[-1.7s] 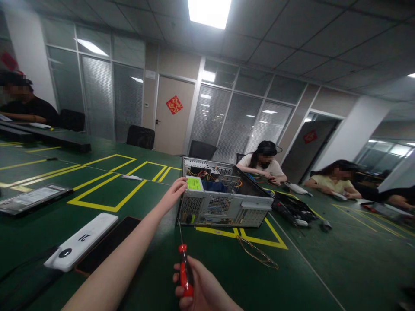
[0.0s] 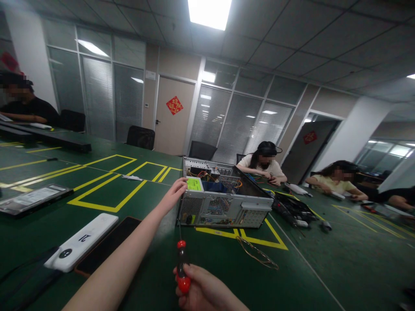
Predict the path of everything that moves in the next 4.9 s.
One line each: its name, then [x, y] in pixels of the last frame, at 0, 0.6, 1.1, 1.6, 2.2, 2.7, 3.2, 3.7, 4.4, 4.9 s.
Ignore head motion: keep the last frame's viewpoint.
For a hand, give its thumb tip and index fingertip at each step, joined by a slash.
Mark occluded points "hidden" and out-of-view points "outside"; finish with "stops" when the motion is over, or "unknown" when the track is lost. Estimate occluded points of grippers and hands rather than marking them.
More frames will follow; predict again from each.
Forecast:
red and black screwdriver: [182, 258] [175, 263] [181, 258] [178, 262] [187, 262] stops
right hand: [173, 265]/[176, 270] [180, 296]/[168, 264] [173, 260]/[174, 272] [174, 276]/[171, 270] [176, 255]/[174, 279] [183, 252]/[177, 267] [191, 256]/[176, 264] [184, 255]/[180, 264] [189, 258]/[182, 265] [176, 256]/[186, 273]

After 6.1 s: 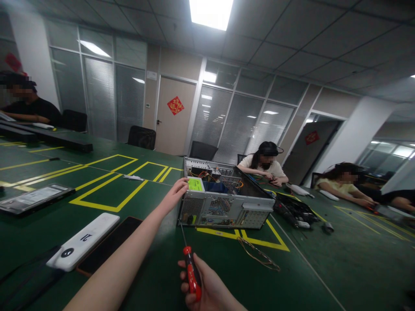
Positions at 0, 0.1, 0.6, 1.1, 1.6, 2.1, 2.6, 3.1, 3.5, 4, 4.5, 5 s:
red and black screwdriver: [191, 264] [190, 264] [192, 263] [177, 265] [187, 261] [177, 266] [186, 266] [176, 268] [188, 262] [175, 266] [182, 264] [188, 263]
right hand: [186, 255]/[179, 263] [180, 252]/[183, 263] [186, 253]/[183, 263] [179, 294]/[172, 265] [171, 263]/[181, 274] [173, 282]/[171, 275] [168, 272]/[179, 275] [170, 292]/[170, 276] [168, 266]/[182, 276] [167, 286]/[169, 273] [169, 262]/[173, 276] [178, 256]/[180, 279]

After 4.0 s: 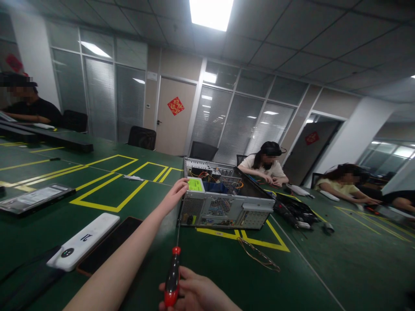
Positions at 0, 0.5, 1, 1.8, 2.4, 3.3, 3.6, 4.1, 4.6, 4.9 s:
red and black screwdriver: [174, 266] [182, 264] [188, 263] [189, 266] [188, 264] [188, 265] [188, 264] [190, 263] [186, 266] [191, 264]
right hand: [167, 286]/[169, 273] [169, 262]/[173, 276] [178, 256]/[180, 279] [180, 260]/[183, 274] [176, 252]/[180, 271] [175, 254]/[181, 270] [175, 258]/[180, 269] [173, 260]/[186, 269] [175, 257]/[178, 269] [176, 264]/[187, 269]

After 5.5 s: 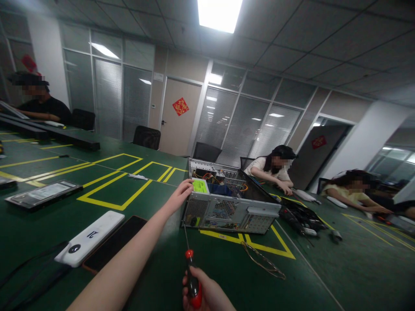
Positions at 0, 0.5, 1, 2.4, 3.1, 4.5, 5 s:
right hand: [185, 265]/[185, 274] [178, 262]/[185, 279] [182, 258]/[181, 270] [180, 274]/[179, 272] [172, 269]/[182, 278] [178, 263]/[180, 271] [185, 257]/[189, 273]

